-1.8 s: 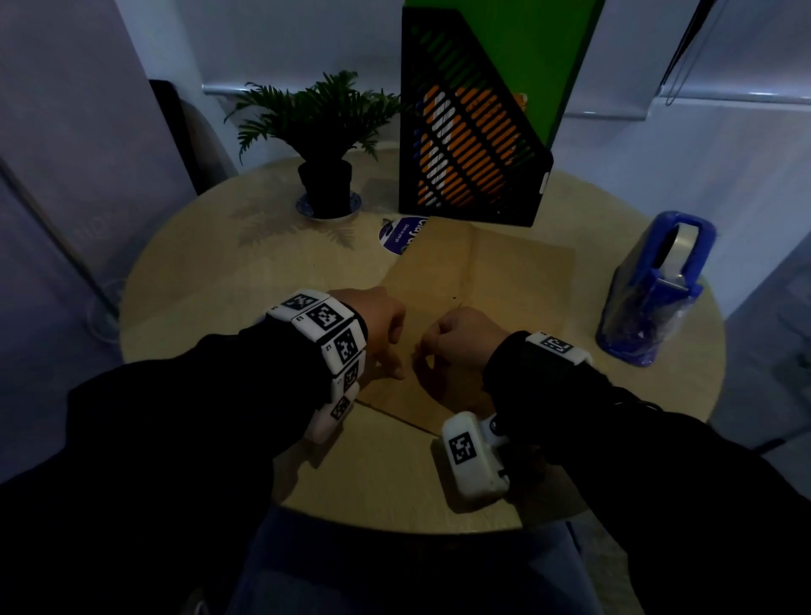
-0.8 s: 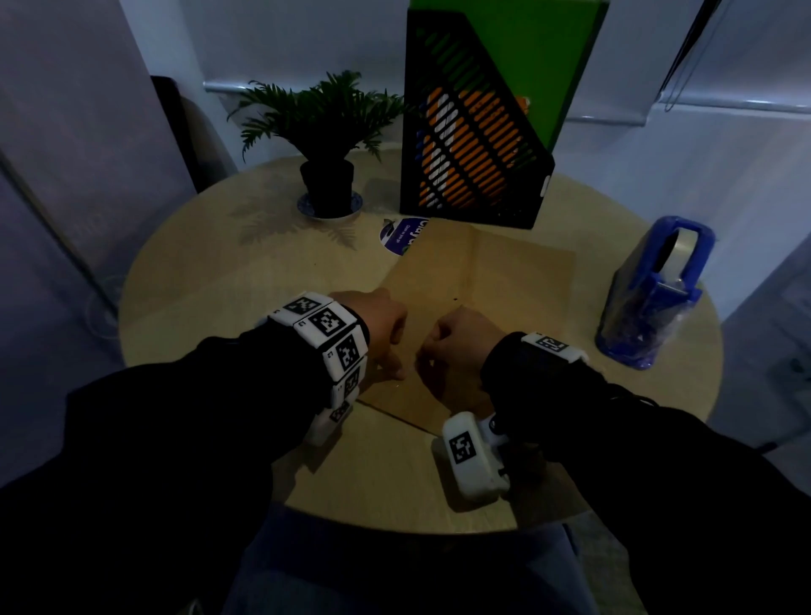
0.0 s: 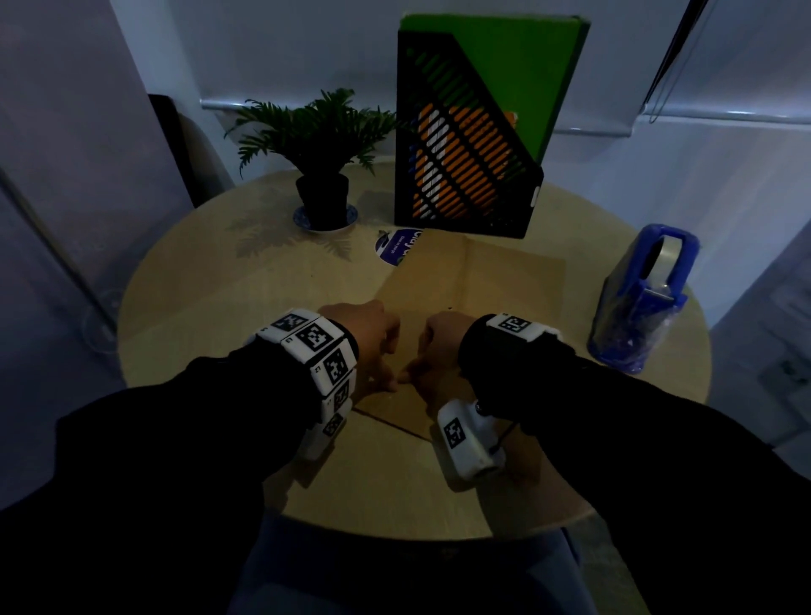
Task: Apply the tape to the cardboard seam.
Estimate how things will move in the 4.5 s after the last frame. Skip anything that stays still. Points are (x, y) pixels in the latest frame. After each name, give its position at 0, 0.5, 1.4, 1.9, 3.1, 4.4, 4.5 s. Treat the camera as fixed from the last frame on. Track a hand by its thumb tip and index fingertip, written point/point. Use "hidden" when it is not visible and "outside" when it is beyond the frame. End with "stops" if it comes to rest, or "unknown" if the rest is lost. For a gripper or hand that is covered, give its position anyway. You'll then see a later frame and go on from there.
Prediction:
left hand: (394, 389)/(389, 350) (392, 385)/(387, 350) (395, 387)/(380, 342) (394, 387)/(383, 341) (387, 386)/(383, 343) (479, 280)/(470, 281) (516, 273)/(505, 274)
right hand: (394, 374)/(428, 367) (412, 359)/(433, 357) (442, 399)/(403, 367) (434, 381)/(415, 344) (435, 390)/(417, 365) (550, 275)/(544, 273) (599, 256)/(596, 253)

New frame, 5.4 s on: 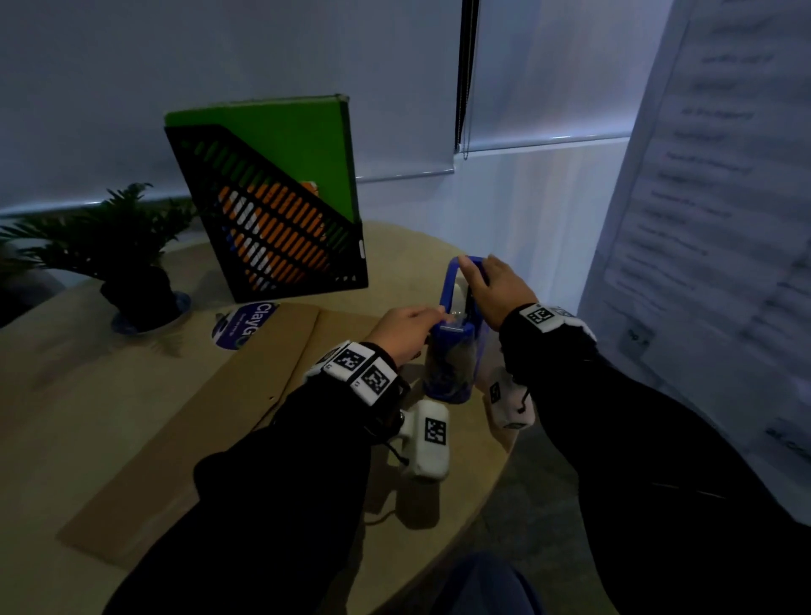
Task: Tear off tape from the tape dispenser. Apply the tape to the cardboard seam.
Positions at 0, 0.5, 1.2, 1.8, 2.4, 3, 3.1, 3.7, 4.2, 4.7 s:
strip of clear tape: hidden hidden (454, 318) (457, 328) (455, 329) (407, 342) (386, 342) (289, 354) (215, 387) (224, 426)
left hand: (443, 309)/(455, 322) (468, 306)/(464, 320) (459, 317)/(445, 327) (461, 331)/(455, 338) (456, 332)/(453, 343) (401, 340)/(405, 346) (372, 346)/(384, 349) (274, 364)/(286, 364) (184, 404)/(214, 388) (162, 436)/(201, 436)
right hand: (460, 262)/(476, 277) (462, 263)/(475, 272) (457, 264)/(477, 281) (457, 267)/(479, 274) (458, 268)/(480, 269) (455, 267)/(476, 267) (440, 271)/(462, 256) (288, 346)/(290, 352) (212, 380)/(219, 382) (225, 412)/(243, 416)

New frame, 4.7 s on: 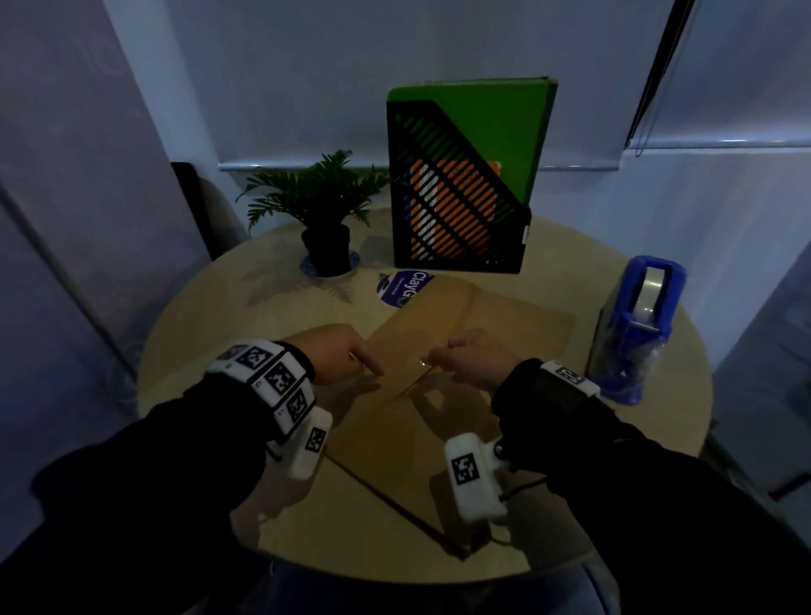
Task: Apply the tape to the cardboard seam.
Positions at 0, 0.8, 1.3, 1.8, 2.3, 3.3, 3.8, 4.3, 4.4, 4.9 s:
strip of clear tape: (408, 368) (398, 389) (395, 392) (396, 392) (395, 391) (401, 390) (400, 393) stops
left hand: (358, 363)/(383, 372) (362, 376)/(385, 388) (365, 379)/(386, 391) (380, 391)/(382, 393) (377, 391)/(383, 393) (395, 392)/(376, 380) unknown
right hand: (416, 355)/(429, 363) (408, 376)/(430, 380) (405, 379)/(425, 384) (405, 381)/(414, 381) (403, 379)/(414, 391) (406, 382)/(418, 394) (404, 382)/(419, 392) (411, 381)/(426, 392) (411, 386)/(427, 396) (388, 390)/(428, 387)

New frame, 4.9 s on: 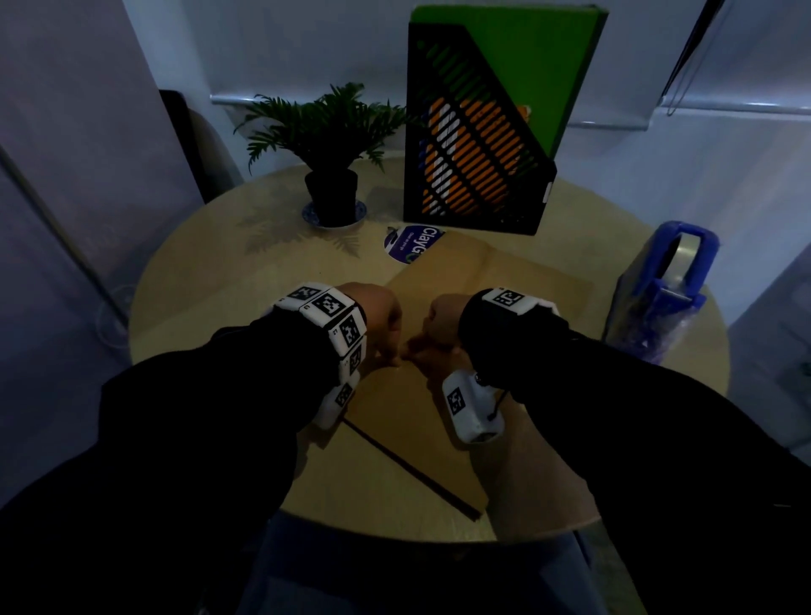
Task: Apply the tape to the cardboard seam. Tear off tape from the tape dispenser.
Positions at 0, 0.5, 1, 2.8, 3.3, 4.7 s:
left hand: (397, 353)/(387, 343) (396, 356)/(389, 345) (374, 345)/(392, 344) (390, 362)/(377, 339) (386, 362)/(374, 340) (658, 264)/(646, 286)
right hand: (397, 348)/(438, 348) (415, 343)/(436, 349) (407, 355)/(435, 357) (406, 348)/(430, 325) (430, 333)/(445, 331) (723, 219)/(715, 235)

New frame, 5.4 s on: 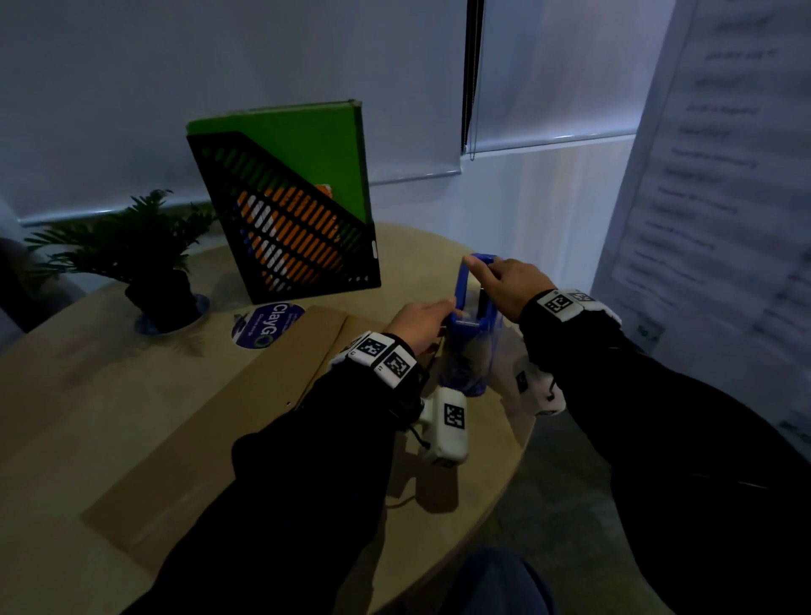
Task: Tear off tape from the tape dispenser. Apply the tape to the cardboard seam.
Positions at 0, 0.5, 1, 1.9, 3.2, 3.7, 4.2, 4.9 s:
strip of clear tape: hidden hidden (472, 307) (470, 323) (280, 346) (252, 358) (235, 367) (264, 423)
left hand: (453, 300)/(468, 318) (480, 296)/(475, 305) (470, 310)/(467, 322) (476, 331)/(474, 338) (262, 341)/(284, 354) (228, 359)/(256, 364) (197, 395)/(227, 382) (208, 430)/(251, 430)
right hand: (466, 260)/(492, 296) (467, 263)/(492, 298) (466, 263)/(492, 299) (463, 265)/(496, 302) (284, 331)/(291, 342) (246, 343)/(256, 347) (244, 349)/(253, 364) (274, 401)/(286, 404)

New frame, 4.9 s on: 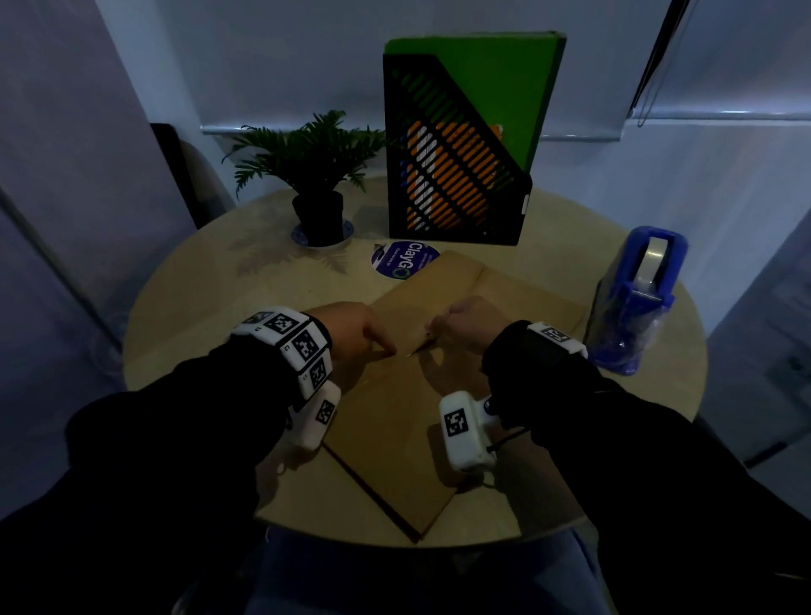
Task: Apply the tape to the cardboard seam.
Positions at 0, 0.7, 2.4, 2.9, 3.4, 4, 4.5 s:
left hand: (362, 338)/(393, 349) (368, 341)/(393, 346) (399, 349)/(386, 347) unknown
right hand: (426, 327)/(444, 331) (421, 337)/(440, 342) (416, 344)/(422, 356) (413, 337)/(428, 351) (409, 346)/(431, 351) (414, 345)/(445, 339) (397, 355)/(453, 353)

